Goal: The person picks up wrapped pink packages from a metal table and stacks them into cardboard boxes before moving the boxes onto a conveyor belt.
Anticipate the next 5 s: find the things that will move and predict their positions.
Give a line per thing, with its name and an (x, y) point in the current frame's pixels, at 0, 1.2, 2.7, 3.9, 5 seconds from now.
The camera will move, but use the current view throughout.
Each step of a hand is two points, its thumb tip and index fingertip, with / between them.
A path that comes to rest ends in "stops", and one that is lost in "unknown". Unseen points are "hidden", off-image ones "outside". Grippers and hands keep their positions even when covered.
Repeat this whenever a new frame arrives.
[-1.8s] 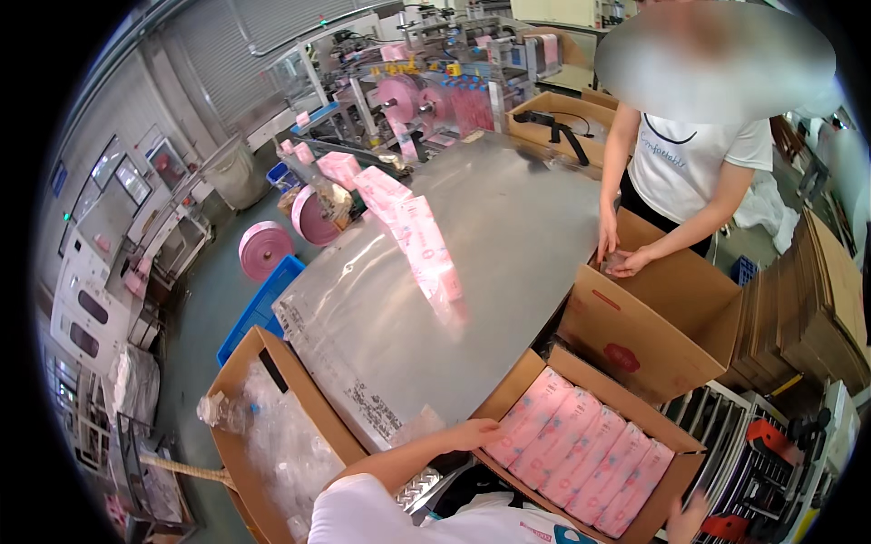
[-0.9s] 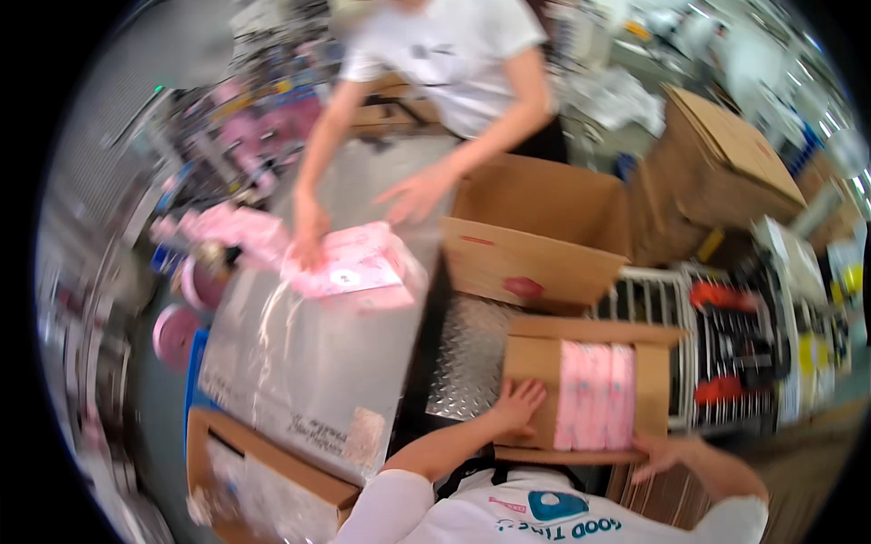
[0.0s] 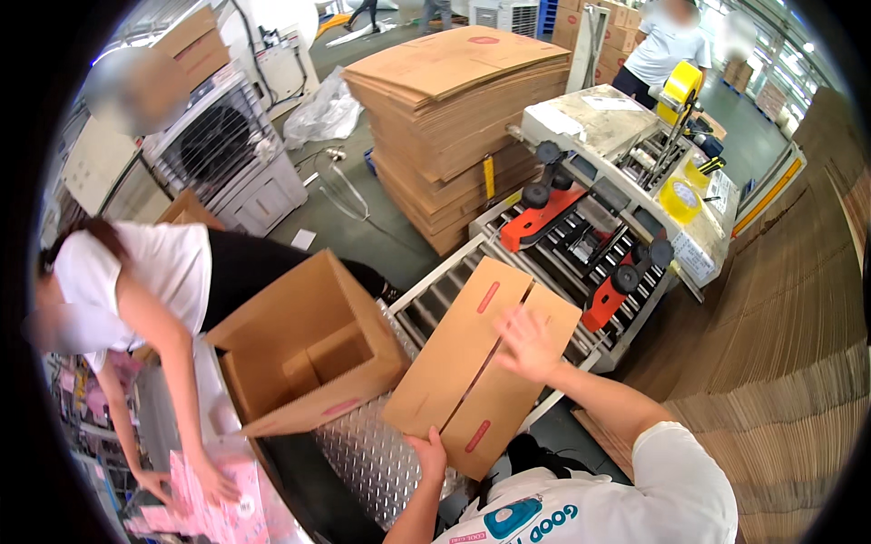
cardboard box: (480, 367) (737, 250) hidden hidden hidden
cardboard box: hidden hidden (455, 444) (457, 419) (409, 483)
left hand: (436, 427)/(407, 426) (470, 423)/(461, 428) outside (504, 497)/(492, 498) (332, 522)/(317, 514)
right hand: (510, 354)/(517, 318) (826, 335)/(827, 334) (743, 240)/(726, 213) (536, 436)/(541, 408) (536, 402)/(533, 398)

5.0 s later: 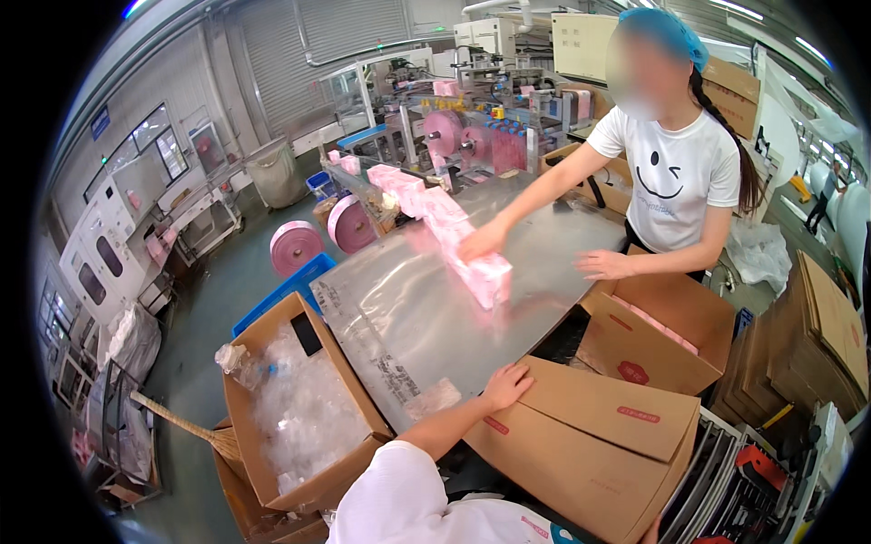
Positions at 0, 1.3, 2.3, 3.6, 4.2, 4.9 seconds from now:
cardboard box: (592, 442) (600, 462) (569, 435) (564, 407) stops
left hand: (532, 382)/(527, 367) (510, 417)/(514, 413) (463, 423)/(476, 434) (435, 400)/(408, 390) (419, 331)/(415, 331) (421, 312)/(421, 314)
right hand: (670, 515)/(661, 515) (670, 522)/(671, 517) (647, 481)/(647, 478) (644, 457)/(652, 459) (657, 488)/(674, 490) (450, 232)/(453, 207)

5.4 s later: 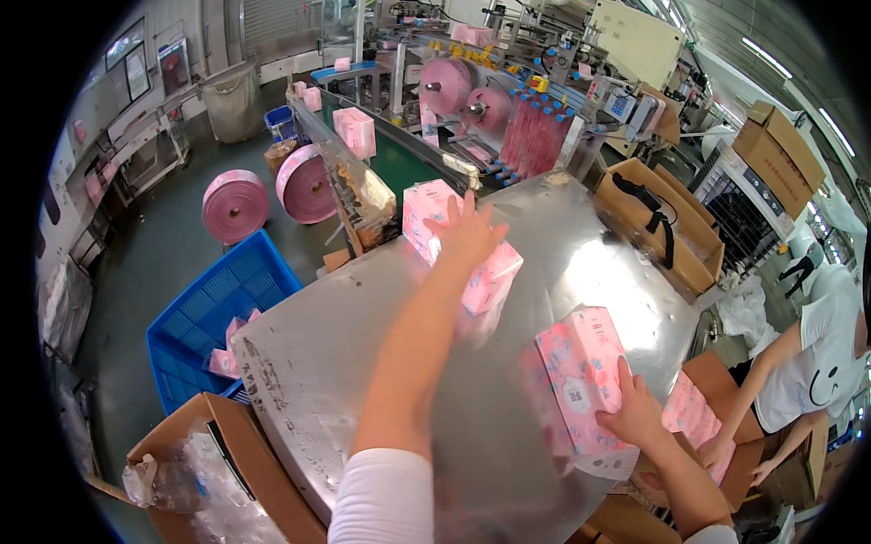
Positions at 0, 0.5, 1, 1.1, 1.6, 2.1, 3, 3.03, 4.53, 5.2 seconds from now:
pink wrapped package: (588, 378) (558, 407) (369, 455) (369, 455) (369, 455) (369, 455) (369, 455) (369, 455) outside outside
pink wrapped package: (460, 245) (486, 453) (308, 474) (306, 473) (298, 459) (310, 446) (322, 453) (327, 451) (558, 536) (552, 537)
pink wrapped package: (354, 132) (354, 132) (457, 248) (466, 256) (435, 449) (435, 449) (435, 449) (435, 449) outside outside
pink wrapped package: (312, 98) (312, 98) (312, 98) (312, 98) (312, 98) (447, 247) (521, 439) (521, 439) outside outside
pink wrapped package: hidden hidden (214, 122) (214, 122) (214, 122) (214, 122) (214, 122) (431, 248) outside outside
left hand: (498, 231)/(481, 218) (512, 466)/(496, 446) (395, 490)/(372, 480) (395, 485)/(371, 477) (386, 492)/(359, 473) (397, 493)/(375, 455) (318, 449)/(324, 447) (319, 449)/(325, 447) outside (286, 525)/(277, 505)
right hand: (602, 417)/(625, 358) (555, 439)/(581, 382) (468, 272)/(483, 221) (480, 293)/(502, 242) (486, 433)/(489, 389) (476, 269)/(493, 219) (498, 288)/(508, 243) (489, 278)/(501, 234) outside outside/(617, 538)

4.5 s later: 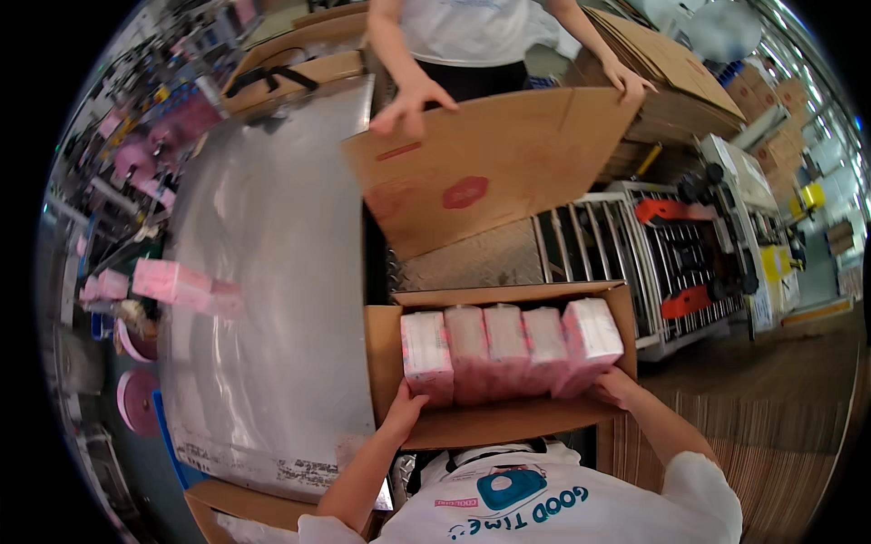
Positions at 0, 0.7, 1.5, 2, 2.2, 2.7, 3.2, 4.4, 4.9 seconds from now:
pink wrapped package: (506, 351) (484, 362) (484, 362) (484, 362) (484, 362) (484, 362) (484, 362) hidden hidden
pink wrapped package: (544, 351) (509, 364) (509, 364) (509, 364) (509, 364) (509, 364) (509, 364) hidden hidden
pink wrapped package: (589, 347) (552, 347) (525, 376) (521, 384) (521, 384) (521, 384) (521, 384) hidden hidden
pink wrapped package: (174, 283) (174, 283) (174, 283) (174, 283) (174, 283) (174, 283) (246, 339) (253, 390) (253, 390)
pink wrapped package: hidden hidden (105, 314) (105, 314) (105, 314) (105, 314) (105, 314) (138, 290) (156, 299)
pink wrapped package: hidden hidden hidden (83, 403) (83, 403) (83, 403) (83, 403) (116, 273) (157, 240)
left hand: (423, 395)/(420, 376) (262, 516)/(248, 509) outside outside outside (412, 396)/(374, 367) (276, 529)/(273, 535) (149, 251)/(147, 257) (161, 264)/(158, 265)
right hand: (596, 377)/(590, 361) (513, 317)/(528, 296) (441, 318)/(455, 305) (464, 328)/(465, 321) (443, 322)/(442, 316) (456, 308)/(452, 304) (300, 316)/(288, 300) (160, 251)/(154, 243) (193, 227)/(183, 191)

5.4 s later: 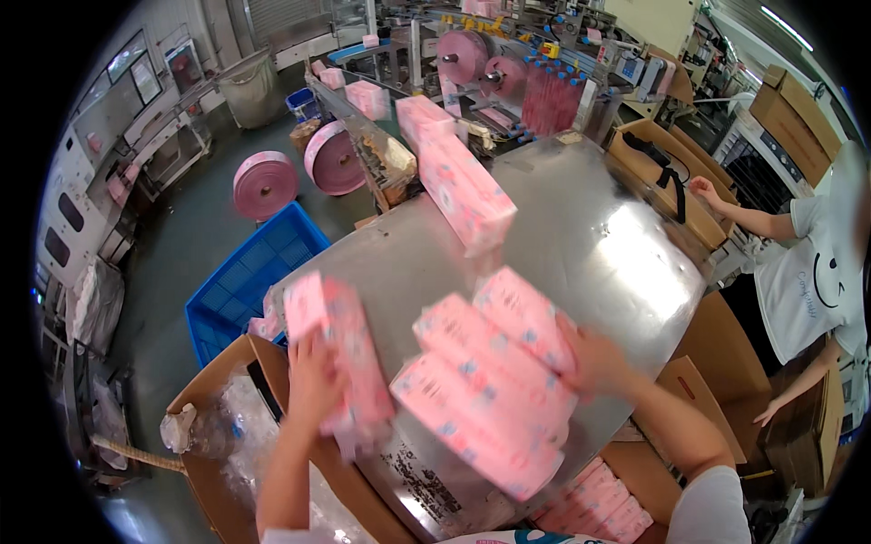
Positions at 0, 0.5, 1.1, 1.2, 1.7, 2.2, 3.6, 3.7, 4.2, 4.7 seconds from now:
cardboard box: (612, 496) (612, 496) (612, 496) (612, 496) (612, 496) (612, 496) (616, 529) (626, 539) outside (601, 533)
pink wrapped package: (474, 426) (418, 449) (428, 450) (431, 449) (465, 480) (648, 539) outside outside outside hidden
pink wrapped package: (493, 364) (493, 364) (490, 437) (492, 442) (533, 480) outside outside outside outside hidden
pink wrapped package: (338, 356) (316, 400) (364, 457) (372, 463) (437, 511) (658, 523) outside outside hidden hidden
pink wrapped package: (528, 320) (526, 395) (546, 422) (553, 428) (612, 498) outside outside outside outside hidden
pink wrapped package: (465, 190) (502, 255) (599, 410) (608, 422) (671, 498) outside outside outside hidden hidden
left hand: (343, 372)/(339, 350) (411, 464)/(368, 415) (370, 428)/(377, 427) (370, 422)/(381, 421) (363, 433)/(385, 417) (578, 496)/(578, 488) (562, 539)/(557, 528) (572, 543)/(570, 525) outside/(616, 535) (609, 501)/(609, 473)
right hand: (561, 373)/(562, 315) (496, 257)/(523, 210) (595, 386)/(580, 395) (606, 391)/(584, 401) (610, 501)/(625, 475) outside outside outside outside outside

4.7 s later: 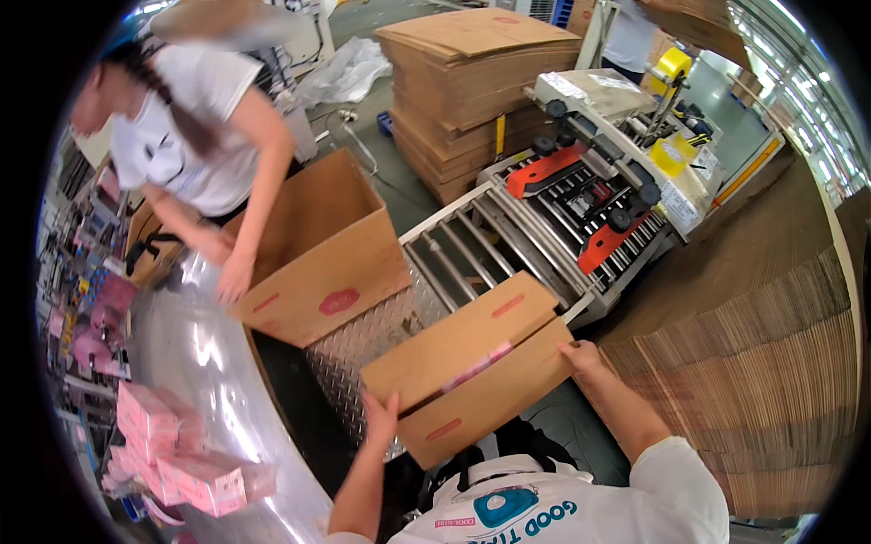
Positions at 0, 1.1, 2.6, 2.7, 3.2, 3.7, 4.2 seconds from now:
cardboard box: (470, 370) (549, 207) (653, 400) (653, 400) hidden hidden hidden
cardboard box: hidden hidden (742, 426) (547, 461) (445, 392) (429, 366) (439, 389)
left hand: (393, 390)/(367, 380) (500, 257)/(500, 266) (386, 431)/(297, 404) (339, 444)/(286, 432) (393, 438)/(377, 421) (457, 458)/(440, 468) (458, 411)/(454, 405)
right hand: (561, 343)/(576, 341) (582, 206)/(582, 197) unknown

